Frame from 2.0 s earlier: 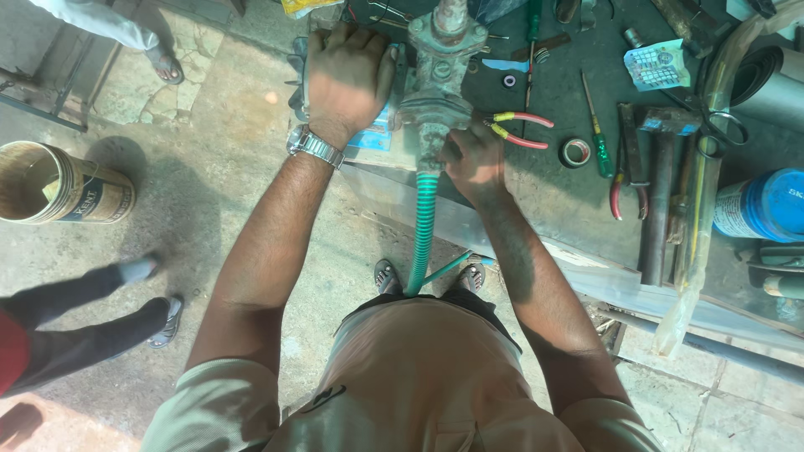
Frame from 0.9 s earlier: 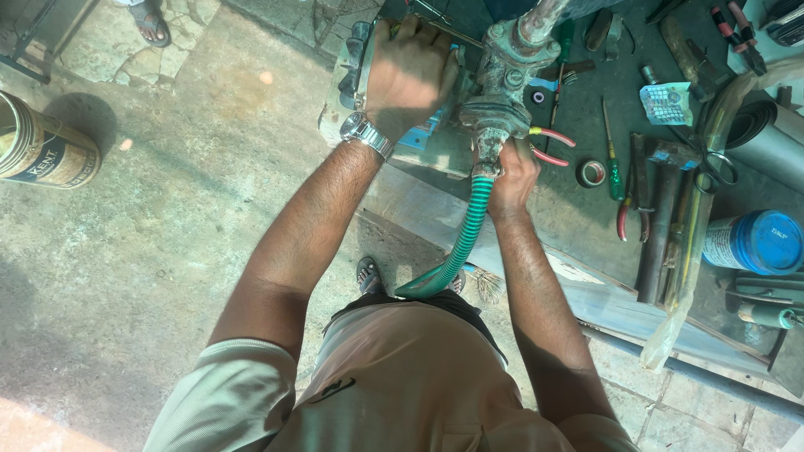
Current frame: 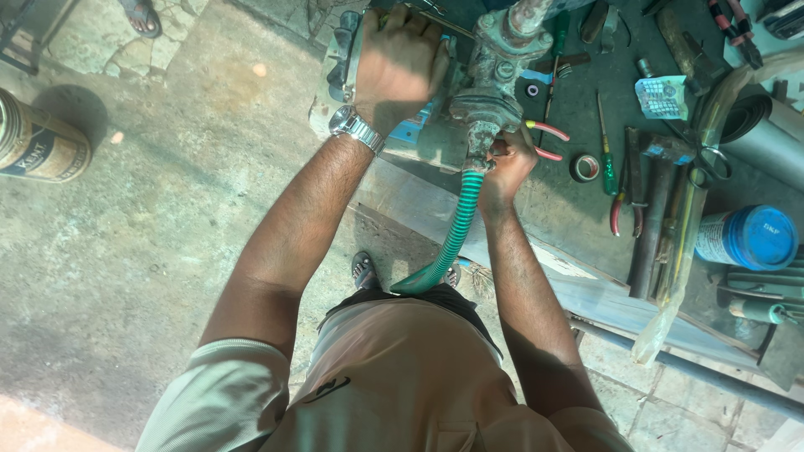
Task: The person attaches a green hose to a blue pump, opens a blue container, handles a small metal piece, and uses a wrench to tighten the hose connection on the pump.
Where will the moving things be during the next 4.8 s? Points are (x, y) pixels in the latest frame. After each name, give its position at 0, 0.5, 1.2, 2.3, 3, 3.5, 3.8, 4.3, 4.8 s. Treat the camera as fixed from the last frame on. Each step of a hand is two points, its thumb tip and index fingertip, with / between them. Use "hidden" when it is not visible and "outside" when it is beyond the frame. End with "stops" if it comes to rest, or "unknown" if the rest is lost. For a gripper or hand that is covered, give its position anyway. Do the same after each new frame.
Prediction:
small metal bolt: hidden hidden hidden (624, 213) (783, 285) (733, 274) (733, 265) (747, 237) (749, 209)
round blue SKF container lid: (768, 236) (768, 236) (768, 236) (768, 236) (768, 236) (727, 215) outside (695, 185) (719, 185)
left hand: (445, 46)/(428, 32) (459, 53)/(440, 50) (460, 45)/(449, 40) (549, 73)/(538, 77) (712, 256)/(759, 217) (687, 241)/(748, 200) (787, 197)/(785, 150) (644, 172)/(659, 176) (681, 175)/(679, 164)
right hand: (478, 138)/(486, 122) (487, 167)/(495, 160) (468, 129)/(477, 143) (619, 215)/(634, 221) (772, 283)/(784, 287) (726, 276)/(735, 278) (727, 270)/(742, 274) (740, 243)/(767, 242) (740, 219)/(769, 208)

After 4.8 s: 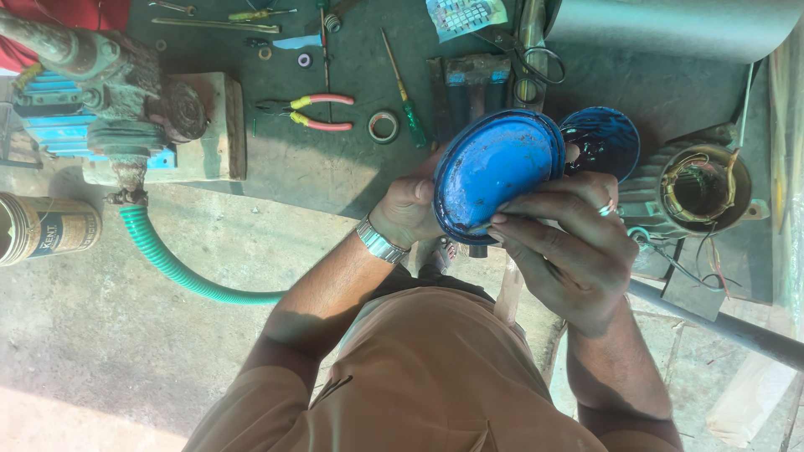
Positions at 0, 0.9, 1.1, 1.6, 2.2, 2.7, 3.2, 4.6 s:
small metal bolt: (485, 226) (477, 216) (471, 219) (453, 212) (467, 213) (632, 250) (692, 313) (388, 229)
round blue SKF container lid: (499, 176) (473, 179) (461, 181) (447, 183) (439, 171) (581, 160) (631, 169) (513, 171)
left hand: (424, 189)/(497, 136) (419, 203)/(504, 111) (412, 200)/(507, 107) (414, 202)/(511, 115) (415, 188)/(496, 100) (550, 216)/(571, 109) (578, 211)/(647, 140) (376, 240)/(371, 222)
right hand: (486, 237)/(501, 222) (481, 221)/(492, 211) (474, 226)/(491, 217) (458, 223)/(471, 215) (472, 221)/(492, 212) (632, 258)/(653, 268) (684, 322)/(701, 334) (402, 241)/(403, 212)

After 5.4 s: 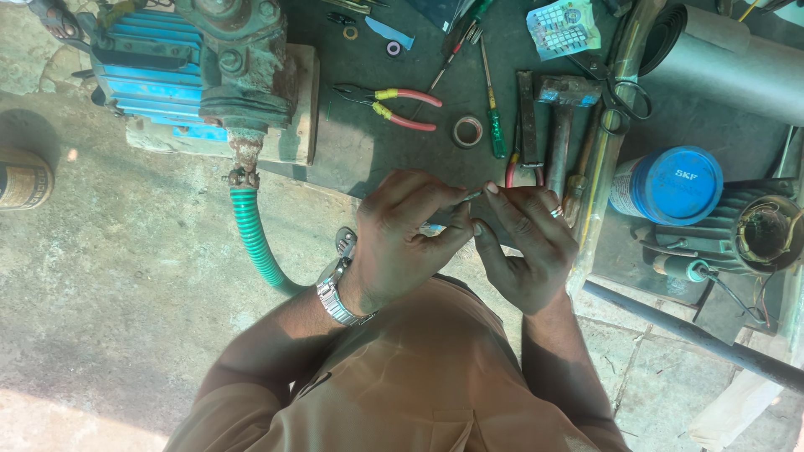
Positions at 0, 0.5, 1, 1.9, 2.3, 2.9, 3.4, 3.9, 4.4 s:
right hand: (477, 219)/(493, 185) (488, 211)/(497, 188) (483, 249)/(500, 196) (468, 249)/(482, 203) (474, 246)/(490, 198) (475, 248)/(489, 203) (472, 250)/(486, 204) (467, 246)/(478, 202) (476, 247)/(477, 200)

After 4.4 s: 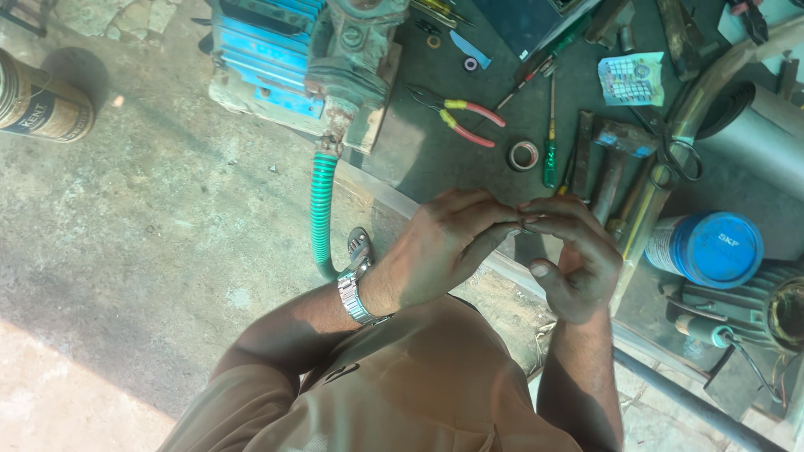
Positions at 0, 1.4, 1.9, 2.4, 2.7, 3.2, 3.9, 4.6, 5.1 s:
small metal bolt: (523, 225) (519, 214) (514, 228) (521, 233) (520, 232) (520, 227) (510, 206) (509, 211) (518, 223)
left hand: (510, 235)/(518, 218) (497, 222)/(509, 203) (492, 223)/(512, 215) (498, 229)/(518, 218) (493, 235)/(519, 219) (495, 236)/(519, 216) (486, 218)/(500, 196) (492, 220)/(503, 200) (500, 225)/(505, 211)
right hand: (525, 263)/(529, 220) (572, 259)/(538, 207) (573, 272)/(532, 219) (535, 281)/(521, 227) (539, 277)/(524, 228) (519, 271)/(523, 224) (494, 260)/(519, 227) (569, 269)/(536, 218) (510, 270)/(525, 215)

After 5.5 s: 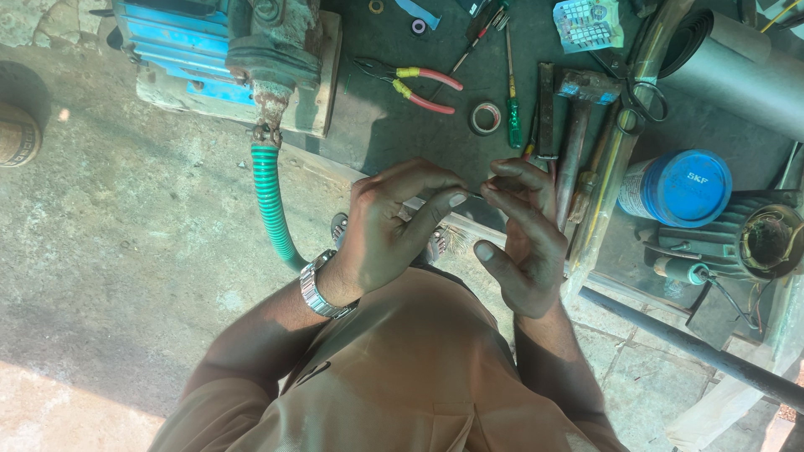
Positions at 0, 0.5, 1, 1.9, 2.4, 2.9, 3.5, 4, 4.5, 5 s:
small metal bolt: (475, 195) (473, 194) (474, 195) (454, 178) (396, 201) (316, 214) (349, 196) (319, 134) (294, 109) hidden
left hand: (458, 198)/(460, 186) (456, 200)/(459, 185) (456, 200)/(459, 188) (435, 192)/(441, 174) (373, 209)/(375, 189) (322, 227)/(314, 209) (353, 210)/(350, 201) (269, 187)/(201, 148) (262, 165)/(226, 117) (221, 165)/(205, 125)
right hand: (474, 247)/(482, 192) (461, 238)/(478, 189) (465, 228)/(486, 193) (472, 215)/(485, 197) (469, 287)/(511, 260) (378, 255)/(408, 241) (365, 216)/(387, 198) (332, 146)/(341, 139) (294, 110)/(302, 104) (312, 119)/(324, 118)

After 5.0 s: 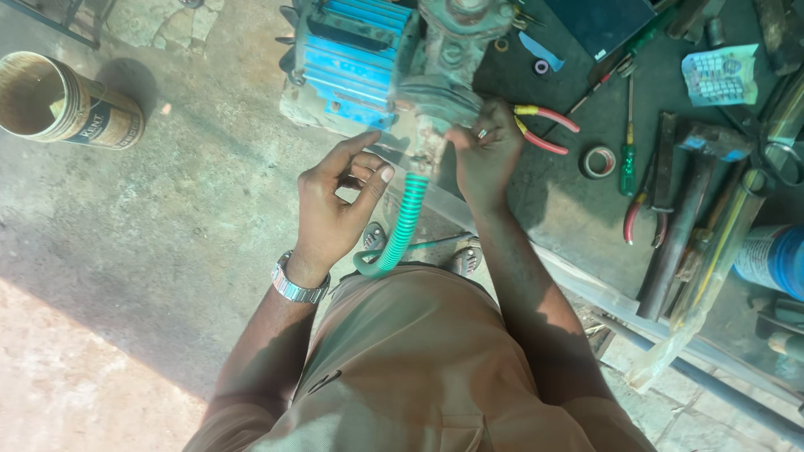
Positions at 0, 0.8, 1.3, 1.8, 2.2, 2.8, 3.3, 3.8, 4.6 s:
left hand: (387, 171)/(377, 131) (368, 171)/(362, 131) (361, 173)/(354, 133) (355, 179)/(349, 137) (358, 186)/(355, 142) (367, 194)/(367, 149) (372, 194)/(371, 153) (375, 189)/(373, 148) (431, 39)/(414, 15)
right hand: (452, 126)/(471, 125) (497, 120)/(483, 116) (546, 110)/(521, 105) (551, 113)/(520, 110) (525, 113)/(502, 115) (488, 106)/(475, 103) (496, 115)/(469, 116) (508, 121)/(503, 107) (504, 73)/(486, 48)

